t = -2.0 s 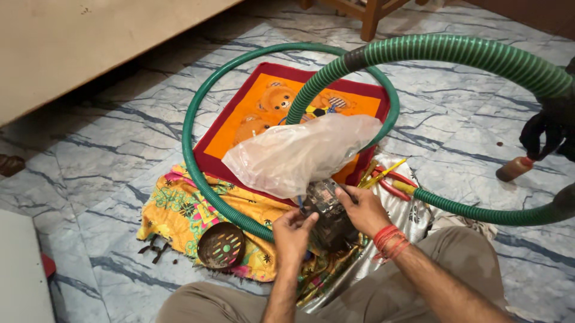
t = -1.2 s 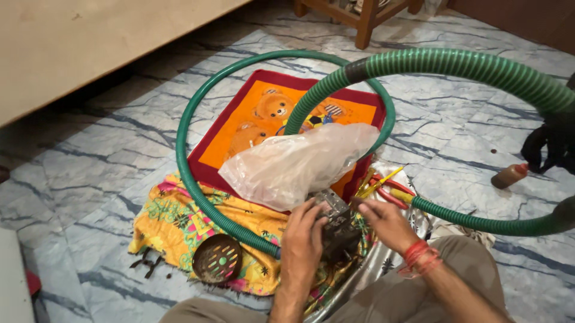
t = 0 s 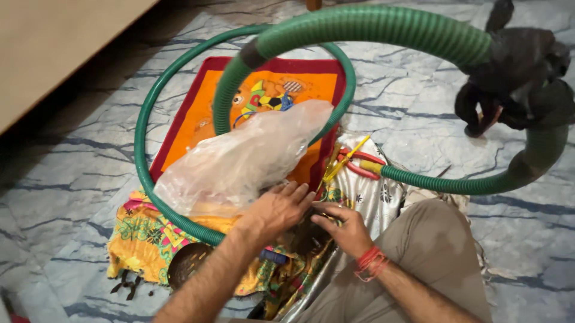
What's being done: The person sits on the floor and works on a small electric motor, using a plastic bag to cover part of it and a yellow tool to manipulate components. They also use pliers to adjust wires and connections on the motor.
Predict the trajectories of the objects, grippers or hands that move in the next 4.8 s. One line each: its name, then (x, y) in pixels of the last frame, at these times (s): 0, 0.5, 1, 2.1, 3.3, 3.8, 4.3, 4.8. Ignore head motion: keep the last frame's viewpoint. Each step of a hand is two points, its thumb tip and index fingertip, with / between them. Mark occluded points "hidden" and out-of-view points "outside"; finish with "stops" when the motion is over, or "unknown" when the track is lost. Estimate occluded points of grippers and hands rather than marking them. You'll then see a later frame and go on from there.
left hand: (284, 224)/(311, 189) (274, 219)/(300, 191) (274, 219)/(302, 182) (289, 188)/(257, 194) (286, 192)/(263, 193) (289, 194)/(265, 195) (289, 199)/(264, 199) (293, 232)/(295, 184)
right hand: (316, 218)/(314, 204) (311, 212)/(311, 210) (314, 217)/(307, 207) (312, 212)/(303, 194) (304, 208)/(299, 196) (304, 209)/(299, 197) (305, 216)/(298, 204) (309, 211)/(302, 196)

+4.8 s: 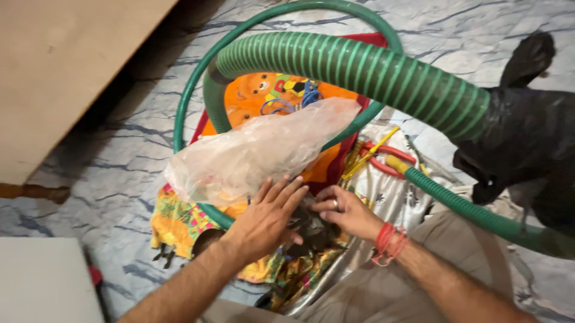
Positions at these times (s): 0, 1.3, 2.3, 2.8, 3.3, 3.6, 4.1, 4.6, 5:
red-handled pliers: (379, 155) (392, 164) (345, 183) (330, 192) (328, 191) (325, 190) (350, 171) (322, 174) (315, 175)
left hand: (299, 237)/(303, 189) (298, 202)/(301, 180) (275, 194)/(268, 181) (276, 221)/(276, 214) (274, 221)/(276, 213) (275, 222)/(276, 214) (281, 205)/(281, 177) (282, 209)/(260, 154) (283, 209)/(261, 152)
right hand: (323, 213)/(319, 196) (393, 152)/(407, 156) (346, 202)/(342, 178) (364, 200)/(324, 176) (356, 194)/(321, 175) (350, 191)/(320, 173) (365, 190)/(346, 158) (345, 181)/(319, 162) (337, 174)/(314, 160)

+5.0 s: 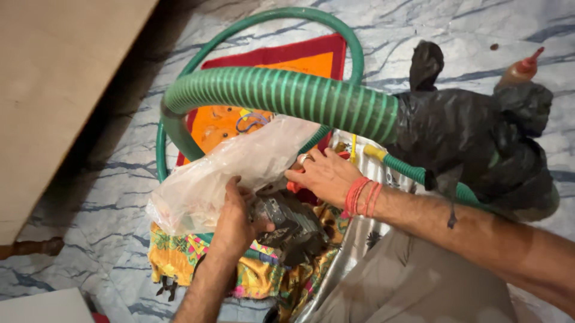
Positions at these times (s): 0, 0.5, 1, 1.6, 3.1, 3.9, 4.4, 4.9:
red-handled pliers: (295, 186) (293, 186) (324, 182) (321, 199) (339, 239) (330, 252) (324, 251) (330, 234)
left hand: (271, 226)/(238, 175) (272, 223)/(240, 175) (274, 244)/(272, 212) (264, 241)/(281, 203) (256, 238)/(291, 202) (257, 233)/(291, 200) stops
right hand: (316, 180)/(291, 171) (315, 184)/(290, 174) (336, 193)/(320, 170) (308, 226)/(319, 197) (342, 229)/(333, 241) (332, 246)/(326, 254) (327, 245)/(321, 254) (332, 238)/(328, 247)

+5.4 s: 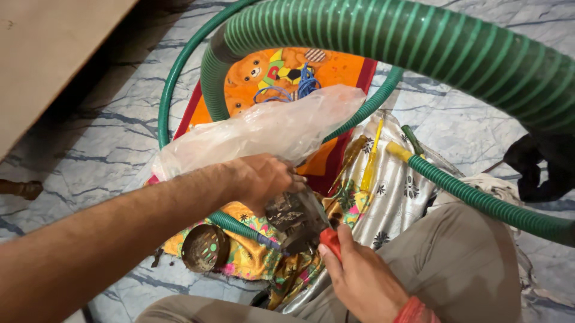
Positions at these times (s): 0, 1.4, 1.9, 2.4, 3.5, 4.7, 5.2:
red-handled pliers: (328, 236) (386, 215) (377, 204) (321, 179) (325, 200) (380, 164) (377, 166)
left hand: (261, 214)/(299, 187) (278, 218)/(275, 187) (318, 199)/(256, 219) (311, 198)/(260, 217) (277, 235)/(273, 224) (278, 233)/(304, 199) (283, 218)/(300, 213)
right hand: (326, 250)/(340, 231) (379, 213)/(383, 229) (367, 223)/(370, 204) (345, 211)/(304, 171) (347, 217)/(306, 195) (385, 199)/(376, 154) (382, 197)/(377, 152)

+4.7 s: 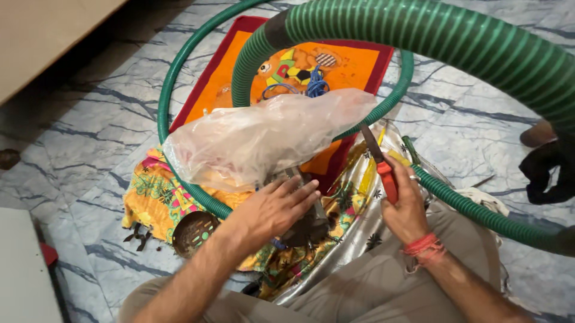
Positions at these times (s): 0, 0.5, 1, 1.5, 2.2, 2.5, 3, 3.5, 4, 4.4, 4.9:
red-handled pliers: (384, 168) (379, 170) (375, 168) (370, 167) (377, 186) stops
left hand: (286, 220)/(317, 189) (290, 208)/(306, 204) (291, 219)/(317, 201) (316, 218)/(320, 204) (260, 217)/(261, 210) (253, 210)/(255, 197) (254, 207)/(255, 196) (253, 207)/(254, 198) (267, 216)/(267, 206) (276, 222)/(279, 211) (275, 217)/(271, 213)
right hand: (389, 199)/(386, 156) (385, 198)/(386, 155) (381, 195)/(384, 153) (377, 193)/(382, 156) (333, 202)/(355, 176) (272, 217)/(303, 180) (292, 208)/(310, 183) (277, 216)/(307, 191) (302, 216)/(322, 190) (269, 220)/(300, 195) (331, 226)/(345, 207)

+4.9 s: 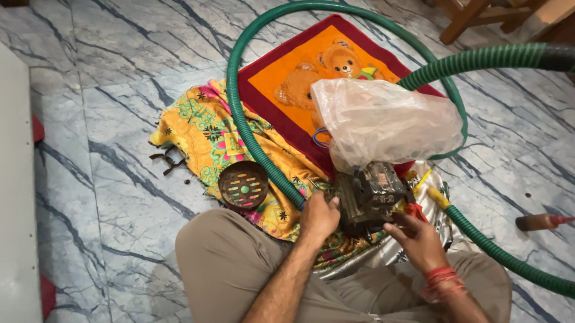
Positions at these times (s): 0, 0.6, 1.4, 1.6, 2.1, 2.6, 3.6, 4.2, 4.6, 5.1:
red-handled pliers: (414, 209) (414, 209) (414, 209) (414, 209) (414, 205) (423, 201) (433, 198) (487, 201) stops
left hand: (338, 200)/(328, 195) (336, 211)/(333, 205) (348, 214)/(346, 210) (347, 213)/(346, 210) (351, 212)/(345, 212) (353, 205)/(340, 206) (331, 190)/(321, 189) (349, 171)/(316, 142) (387, 133)/(329, 111) (375, 105)/(339, 84)
right hand: (386, 225)/(394, 215) (390, 224)/(388, 217) (387, 223)/(388, 216) (387, 221)/(387, 215) (406, 216)/(423, 209) (413, 215)/(425, 209) (416, 206)/(435, 201) (467, 224)/(489, 218) (415, 219)/(453, 195) (413, 201)/(432, 186)

